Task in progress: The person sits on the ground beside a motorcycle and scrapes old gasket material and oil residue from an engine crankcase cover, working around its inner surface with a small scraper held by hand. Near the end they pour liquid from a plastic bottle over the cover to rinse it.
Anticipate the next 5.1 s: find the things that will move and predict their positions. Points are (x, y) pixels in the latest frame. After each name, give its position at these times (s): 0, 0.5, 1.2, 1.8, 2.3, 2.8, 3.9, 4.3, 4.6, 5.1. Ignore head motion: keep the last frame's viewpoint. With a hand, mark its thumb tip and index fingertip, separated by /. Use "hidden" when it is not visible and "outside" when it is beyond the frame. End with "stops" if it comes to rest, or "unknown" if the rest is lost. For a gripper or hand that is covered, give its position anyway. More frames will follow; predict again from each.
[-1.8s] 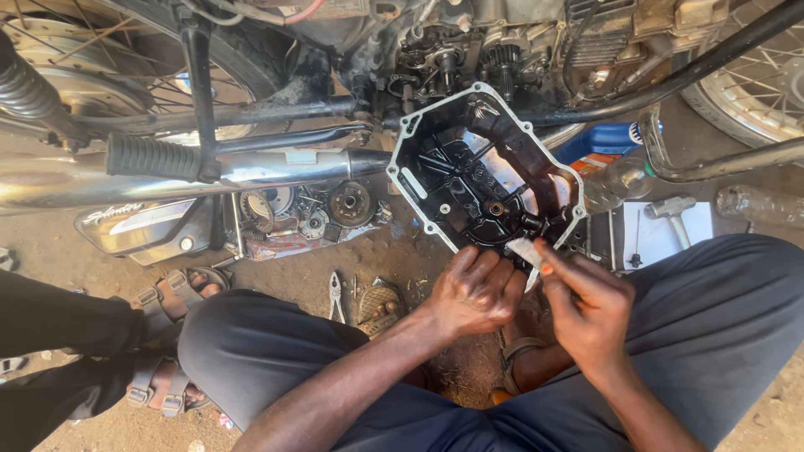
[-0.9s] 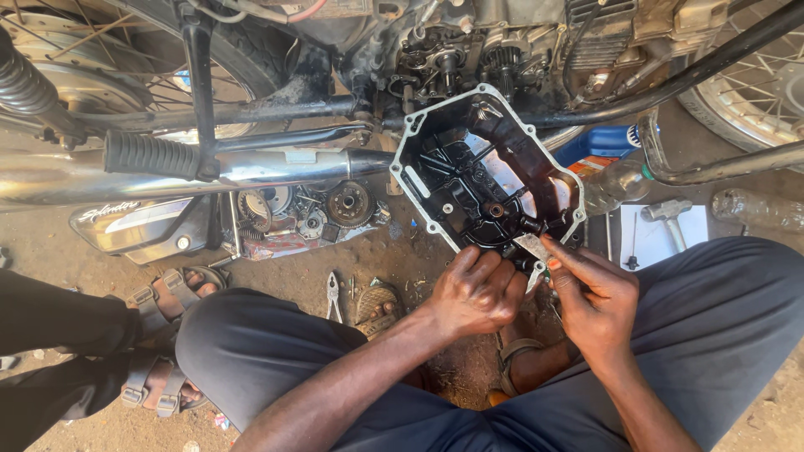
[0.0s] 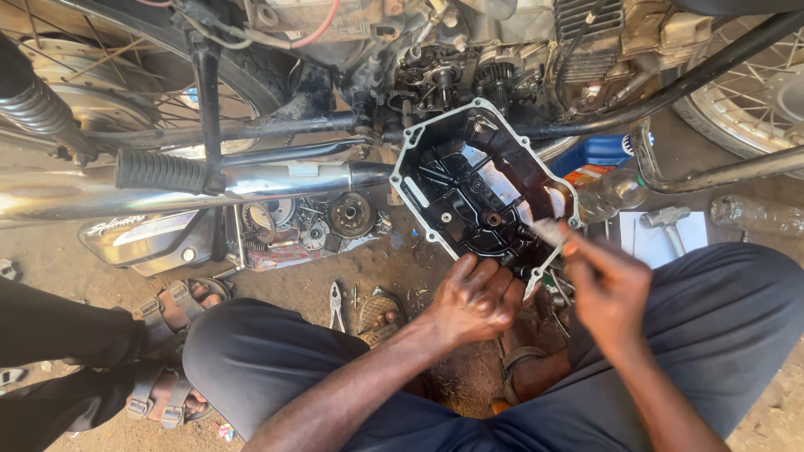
engine crankcase cover: (484, 192) (488, 191) (480, 193) (463, 174) (452, 140) (453, 147) (471, 200) (502, 300) (489, 316) (454, 266)
small metal scraper blade: (548, 232) (588, 208) hidden hidden hidden hidden hidden hidden hidden hidden
left hand: (524, 282)/(500, 296) (523, 281)/(499, 290) (469, 272)/(457, 269) (469, 217)/(471, 219) (436, 163)/(423, 158) (428, 167)/(389, 149) (434, 237)/(410, 174) (449, 323)/(459, 261) (460, 294)/(452, 273) (423, 256)/(409, 238)
right hand: (566, 255)/(562, 228) (606, 227)/(608, 204) (520, 210)/(518, 203) (412, 196)/(412, 191) (371, 200)/(374, 194) (375, 202)/(379, 198) (495, 206)/(498, 206) (498, 310)/(497, 314) (500, 345)/(494, 352) (437, 289)/(434, 287)

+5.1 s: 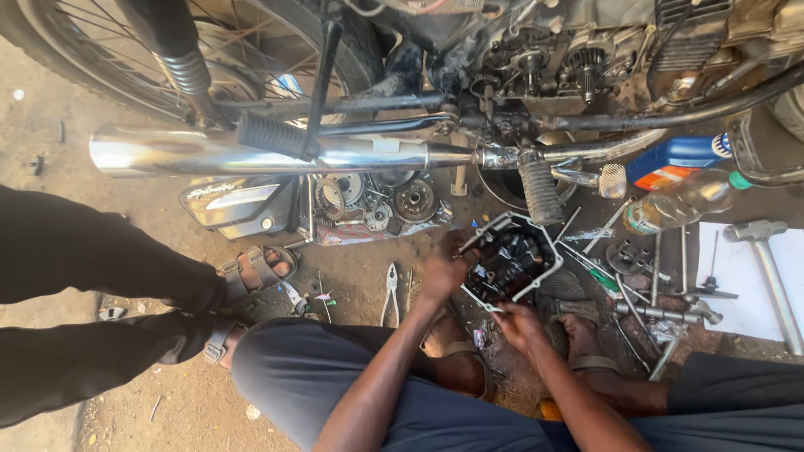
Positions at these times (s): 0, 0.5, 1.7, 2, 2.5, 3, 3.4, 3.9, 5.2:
engine crankcase cover: (509, 261) (495, 258) (488, 260) (497, 259) (493, 250) (497, 254) (504, 252) (507, 254) (499, 261)
clear plastic bottle with green cap: (680, 203) (680, 203) (688, 264) (635, 316) (646, 345) (609, 358) (608, 363) (608, 374) (611, 404)
left hand: (479, 247)/(466, 230) (470, 251)/(458, 233) (457, 274)/(440, 252) (462, 271)/(446, 255) (450, 233)/(443, 217) (452, 240)/(449, 221) (471, 246)/(458, 227) (476, 248)/(463, 229) (455, 249)/(460, 226)
right hand: (489, 283)/(486, 281) (546, 274)/(541, 270) (674, 276)/(690, 245) (639, 336)/(642, 296) (619, 322)/(620, 295) (588, 314)/(584, 319) (605, 319)/(597, 318) (605, 333)/(601, 327) (588, 356)/(596, 333)

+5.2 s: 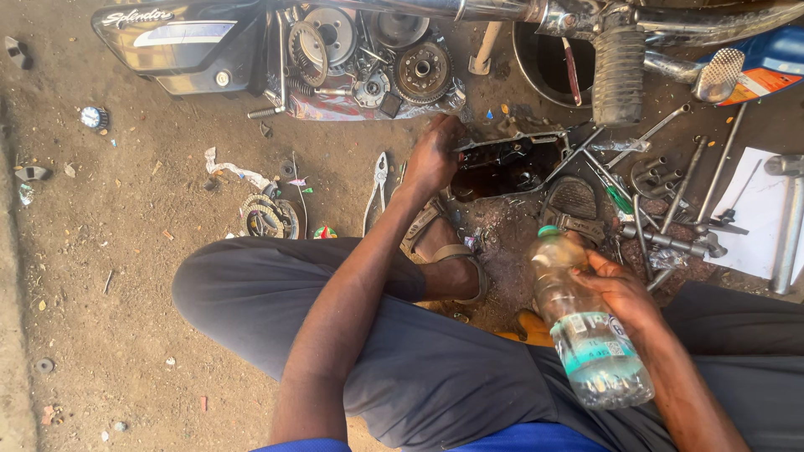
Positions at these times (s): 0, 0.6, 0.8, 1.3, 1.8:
clear plastic bottle with green cap: (587, 321) (587, 319) (588, 318) (593, 304) (595, 309)
left hand: (458, 145)/(469, 118) (460, 148)/(468, 122) (462, 151)/(468, 122) (473, 146)/(472, 118) (457, 149)/(453, 129)
right hand: (571, 273)/(583, 250) (573, 275)/(581, 249) (577, 271)/(576, 249) (591, 259)/(593, 227) (589, 263)/(582, 228)

